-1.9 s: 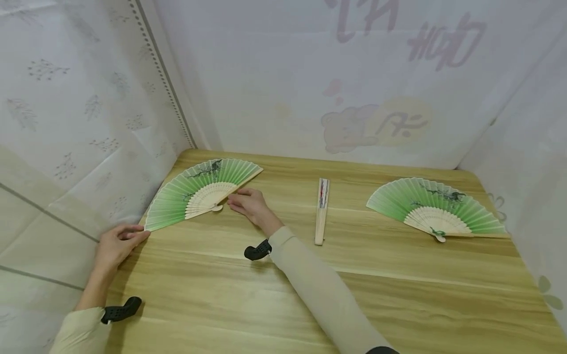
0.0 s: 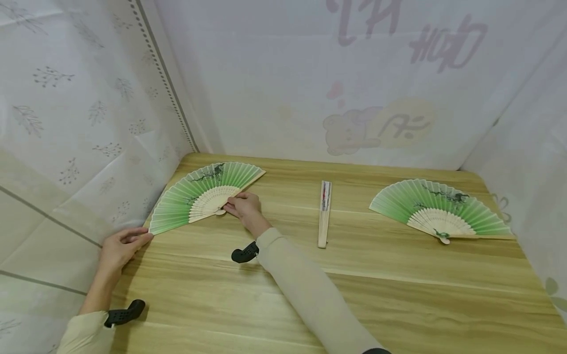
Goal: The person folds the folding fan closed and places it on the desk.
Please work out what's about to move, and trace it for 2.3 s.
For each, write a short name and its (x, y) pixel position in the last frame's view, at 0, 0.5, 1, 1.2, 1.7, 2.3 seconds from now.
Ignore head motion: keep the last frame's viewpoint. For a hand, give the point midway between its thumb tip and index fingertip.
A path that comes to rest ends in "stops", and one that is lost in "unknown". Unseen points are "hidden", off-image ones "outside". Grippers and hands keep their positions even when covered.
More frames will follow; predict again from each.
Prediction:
green folding fan with bamboo ribs: (206, 193) (206, 194) (206, 194) (206, 191) (217, 181) (252, 172)
left hand: (141, 235) (140, 238) (139, 238) (138, 237) (147, 225) (178, 209)
right hand: (221, 198) (221, 199) (221, 199) (223, 198) (236, 192) (268, 189)

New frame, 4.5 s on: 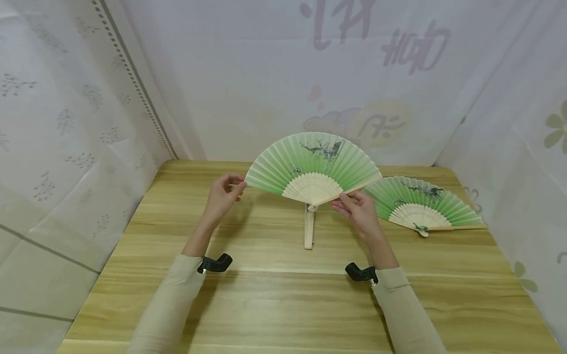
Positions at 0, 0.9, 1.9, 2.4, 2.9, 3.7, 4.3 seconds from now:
green folding fan with bamboo ribs: (314, 172) (310, 174) (308, 178) (306, 180) (304, 180) stops
left hand: (237, 183) (239, 175) (244, 167) (245, 166) (249, 162) (255, 158) (260, 157)
right hand: (333, 196) (327, 195) (320, 197) (317, 199) (315, 198) (311, 196) (308, 198)

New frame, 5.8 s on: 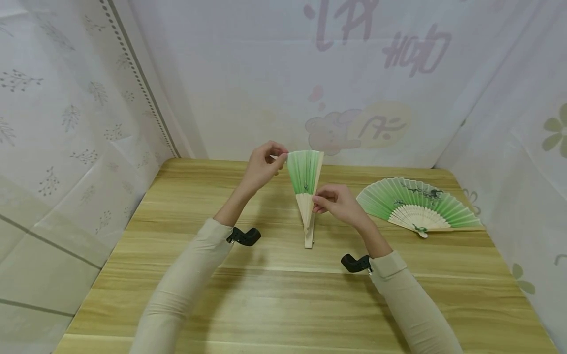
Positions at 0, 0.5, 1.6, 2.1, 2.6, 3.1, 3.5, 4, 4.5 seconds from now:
left hand: (280, 154) (281, 154) (281, 154) (283, 157) (287, 171) (292, 179) (293, 179) stops

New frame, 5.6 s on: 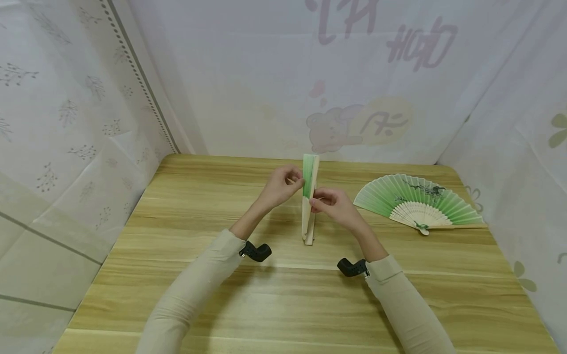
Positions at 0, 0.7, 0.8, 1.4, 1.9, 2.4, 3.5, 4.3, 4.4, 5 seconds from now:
green folding fan with bamboo ribs: (307, 194) (309, 196) (309, 196) (314, 202) (303, 205) (292, 206) (275, 208) stops
left hand: (296, 181) (301, 187) (301, 189) (301, 202) (292, 204) (280, 205) (263, 208) (260, 212) stops
right hand: (302, 200) (304, 198) (305, 199) (311, 201) (303, 200) (290, 205) (273, 210) stops

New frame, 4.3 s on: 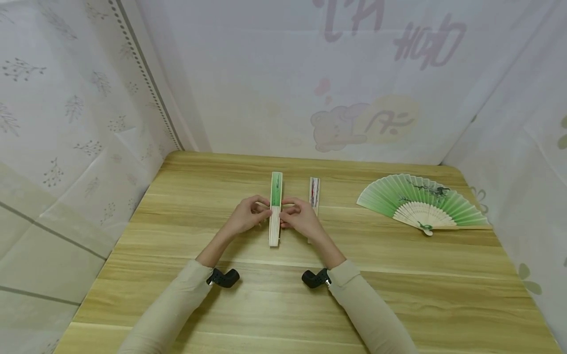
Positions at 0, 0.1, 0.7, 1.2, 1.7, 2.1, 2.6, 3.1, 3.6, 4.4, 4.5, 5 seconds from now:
left hand: (263, 211) (263, 211) (263, 210) (262, 210) (262, 212) (261, 213) (265, 210) (277, 206) (295, 203) (323, 202) (326, 202) (346, 206)
right hand: (272, 210) (272, 210) (273, 209) (271, 209) (272, 211) (272, 212) (282, 209) (298, 205) (315, 202) (348, 209) (352, 212) (371, 215)

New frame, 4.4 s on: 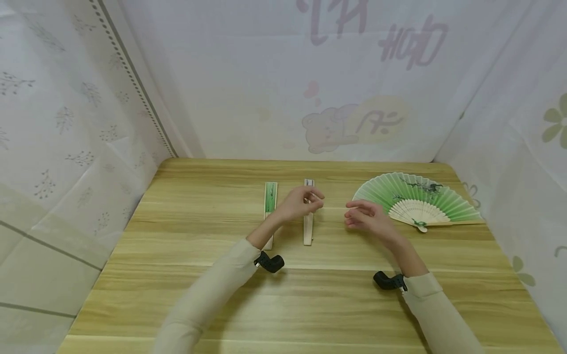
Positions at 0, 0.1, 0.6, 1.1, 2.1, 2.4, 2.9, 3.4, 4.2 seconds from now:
left hand: (316, 203) (320, 203) (340, 206) (351, 206) (350, 204) stops
right hand: (342, 209) (347, 211) (365, 214) (384, 220) (425, 230) (429, 233) (437, 234) (438, 231) (439, 228)

